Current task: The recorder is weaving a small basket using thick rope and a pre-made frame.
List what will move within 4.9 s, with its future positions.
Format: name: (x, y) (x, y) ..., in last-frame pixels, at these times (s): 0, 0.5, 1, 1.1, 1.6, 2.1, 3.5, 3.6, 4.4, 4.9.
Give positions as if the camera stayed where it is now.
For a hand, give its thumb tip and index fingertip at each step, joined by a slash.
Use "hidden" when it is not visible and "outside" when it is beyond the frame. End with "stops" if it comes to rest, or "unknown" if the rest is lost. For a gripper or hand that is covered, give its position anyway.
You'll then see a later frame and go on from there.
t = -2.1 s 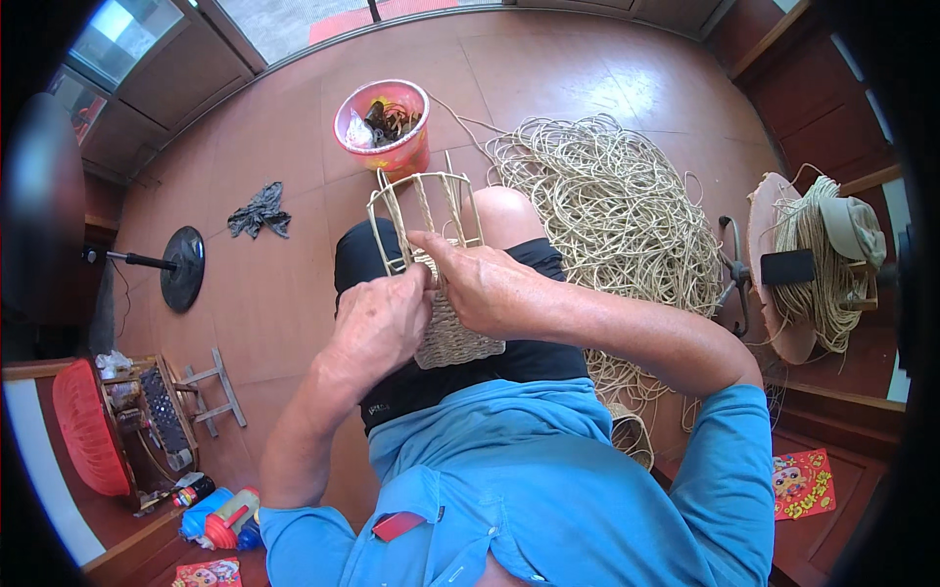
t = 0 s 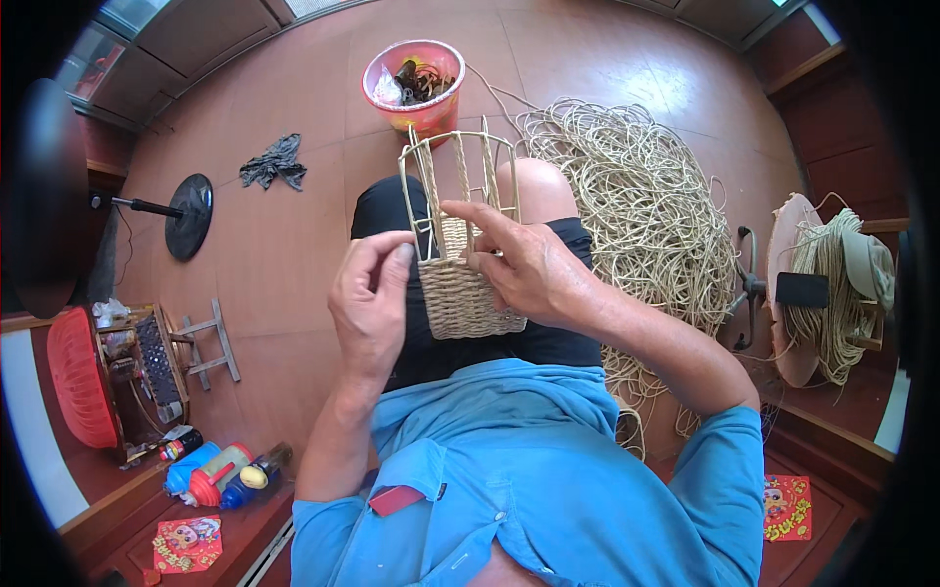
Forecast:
left hand: (407, 248)/(409, 237) (425, 258)/(431, 264) (416, 271)/(429, 289) (424, 275)/(433, 293) (417, 287)/(422, 310) (401, 270)/(408, 279) (371, 413)/(370, 415) (386, 435)/(385, 437) (362, 465)/(357, 458) (372, 477)/(370, 472)
right hand: (485, 263)/(456, 211) (483, 261)/(458, 209) (519, 276)/(524, 258) (511, 287)/(518, 277) (500, 289)/(513, 289) (544, 273)/(541, 273) (592, 245)/(593, 247) (599, 246)/(600, 248) (645, 228)/(632, 231) (656, 195)/(648, 201)

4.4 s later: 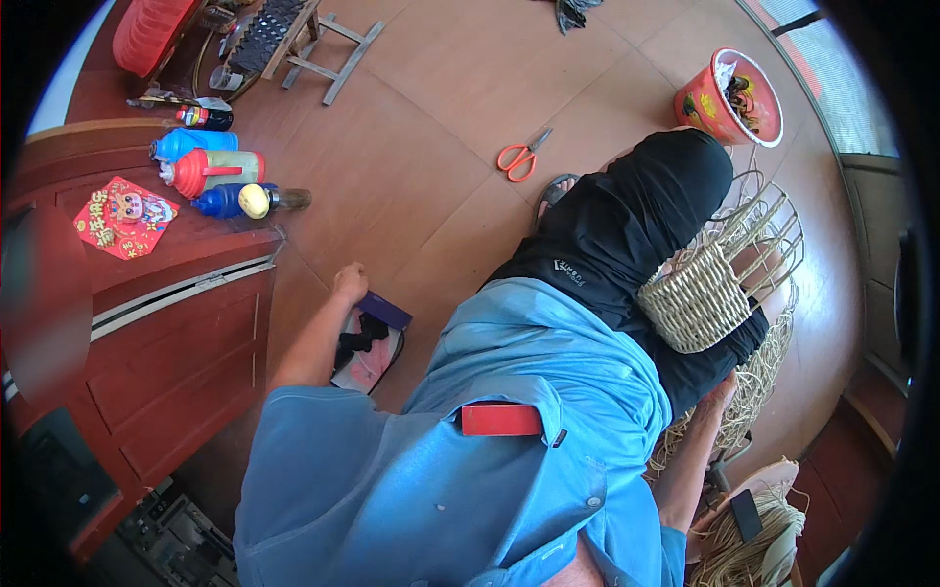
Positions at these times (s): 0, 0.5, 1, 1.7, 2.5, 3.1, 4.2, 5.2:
open purple box: (372, 338) (379, 337) (395, 352) hidden hidden hidden hidden hidden
left hand: (361, 277)/(361, 266) (352, 292)/(353, 286) (381, 305)/(383, 308) (520, 157)/(523, 161) (495, 185)/(496, 188) (447, 239)/(448, 243) (457, 204)/(453, 209) (756, 420)/(753, 405)
right hand: (728, 360)/(720, 350) (756, 355)/(748, 350) (767, 355)/(762, 349) (736, 315)/(738, 309) (730, 306)/(732, 298) (740, 323)/(741, 315) (737, 321)/(735, 318) (818, 427)/(824, 411)

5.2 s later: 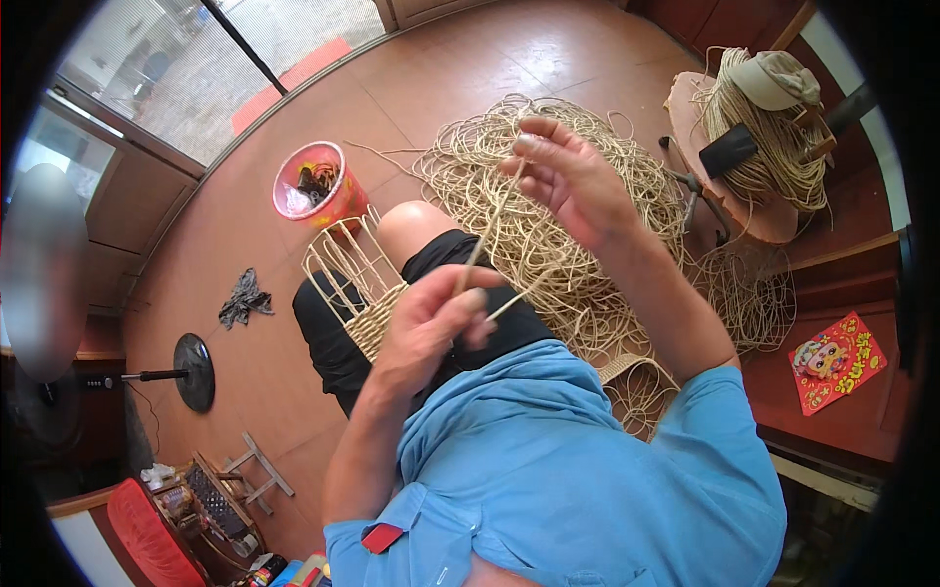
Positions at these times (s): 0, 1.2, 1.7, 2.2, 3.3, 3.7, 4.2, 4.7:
length of beige rope: (486, 235) (452, 307) (420, 308) (419, 315) (485, 362) (443, 398) (312, 347) (316, 249)
left hand: (474, 294)/(487, 273) (391, 343)/(366, 296) (315, 356)/(342, 356) (199, 459)/(208, 455) (281, 349)/(289, 345) (416, 348)/(423, 316) (255, 352)/(287, 351) (210, 400)/(223, 389)
right hand: (530, 140)/(521, 127) (480, 252)/(461, 249) (518, 224)/(508, 217) (600, 178)/(595, 167) (622, 174)/(621, 187) (455, 331)/(460, 357) (341, 349)/(352, 352) (493, 77)/(494, 74)

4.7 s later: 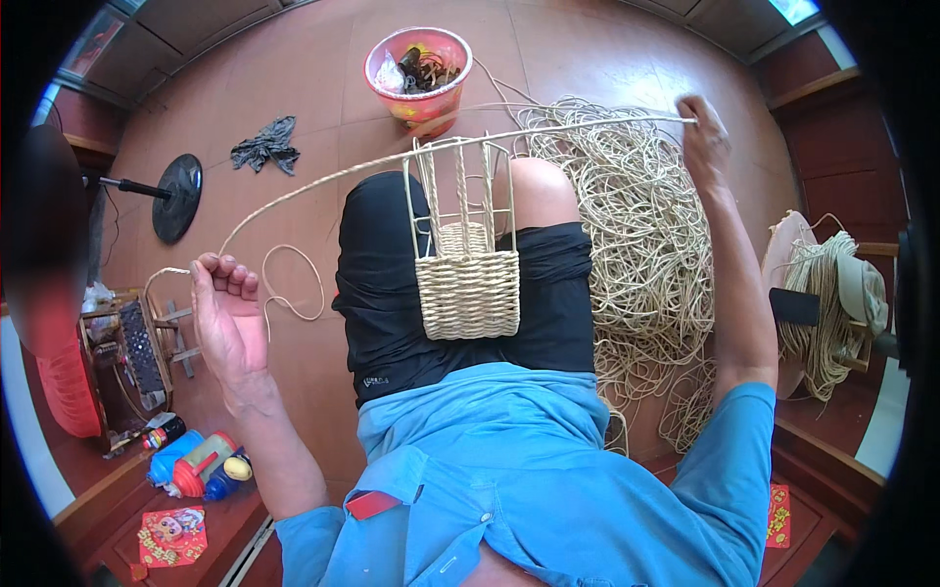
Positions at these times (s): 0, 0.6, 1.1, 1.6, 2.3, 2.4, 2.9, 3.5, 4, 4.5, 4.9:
length of beige rope: (426, 150) (515, 246) (537, 270) (512, 243) (502, 245) (502, 243) (483, 244) (447, 232) stops
left hand: (191, 266)/(212, 258) (538, 294)/(556, 320) (553, 361)/(553, 367) (446, 258)/(452, 231) (475, 244)/(500, 195) (477, 242)/(501, 199) (449, 250)/(465, 212) (429, 231)/(435, 177) (426, 231)/(427, 178) (428, 230)/(417, 174) (432, 229)/(413, 172)
right hand: (679, 106)/(679, 102) (560, 275)/(548, 257) (547, 274)/(536, 269) (529, 250)/(540, 248) (513, 250)/(523, 247) (513, 250)/(523, 246) (488, 253)/(488, 237) (463, 243)/(468, 239) (461, 238)/(470, 241) (453, 239)/(459, 242) (451, 238)/(458, 239)

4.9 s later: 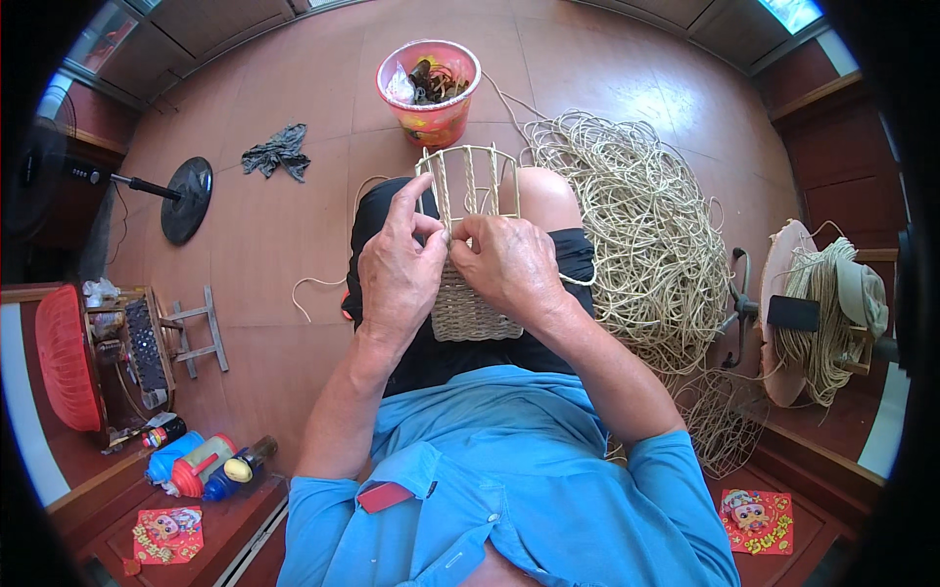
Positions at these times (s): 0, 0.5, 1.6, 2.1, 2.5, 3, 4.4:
length of beige rope: (451, 239) (453, 243) (475, 257) (516, 255) (519, 254) (524, 251) (555, 212)
left hand: (441, 234)/(424, 178) (433, 236)/(439, 194) (430, 265)/(454, 224) (470, 265)/(480, 249) (477, 263)/(484, 254) (518, 250)/(506, 253) (507, 245)/(523, 199)
right hand: (460, 242)/(466, 244) (463, 243)/(467, 245) (488, 265)/(478, 243) (539, 273)/(542, 258) (546, 257)/(546, 248) (541, 252)/(540, 243) (518, 256)/(522, 237)

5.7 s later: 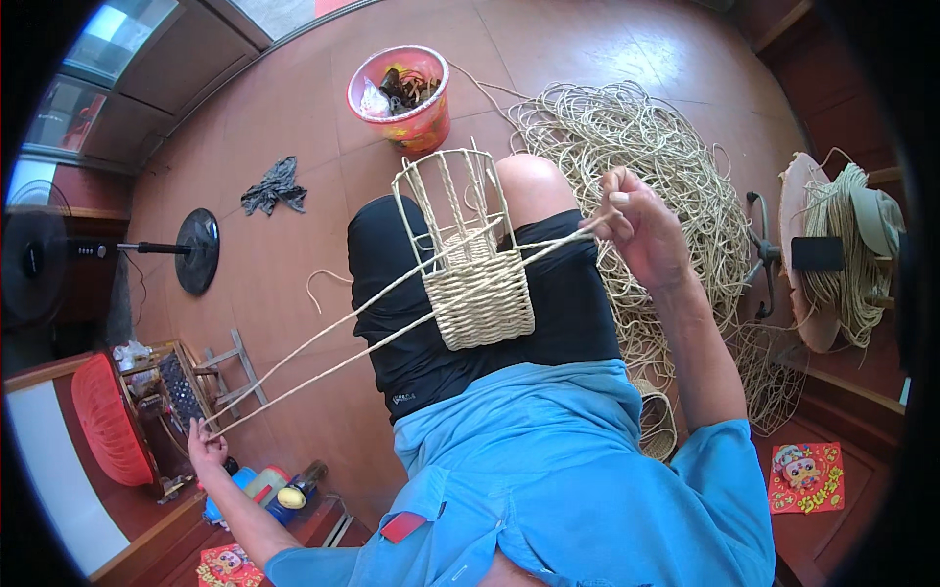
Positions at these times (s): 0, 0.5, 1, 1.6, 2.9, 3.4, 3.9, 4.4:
length of beige rope: (360, 311) (543, 245) (339, 274) (429, 303) (402, 321) (433, 296) (480, 128) (553, 210)
left hand: (192, 416)/(201, 417) (421, 290)/(411, 285) (197, 346)/(209, 359) (367, 315)/(370, 298) (184, 403)/(184, 408) (415, 314)/(411, 308) (369, 140)/(369, 136) (514, 239)/(498, 249)
right hand: (609, 199)/(612, 192) (612, 199)/(610, 197) (602, 193)/(601, 195) (610, 197)/(607, 200) (604, 189)/(595, 188) (624, 149)/(610, 143) (612, 157)/(605, 150) (612, 167)/(614, 150)

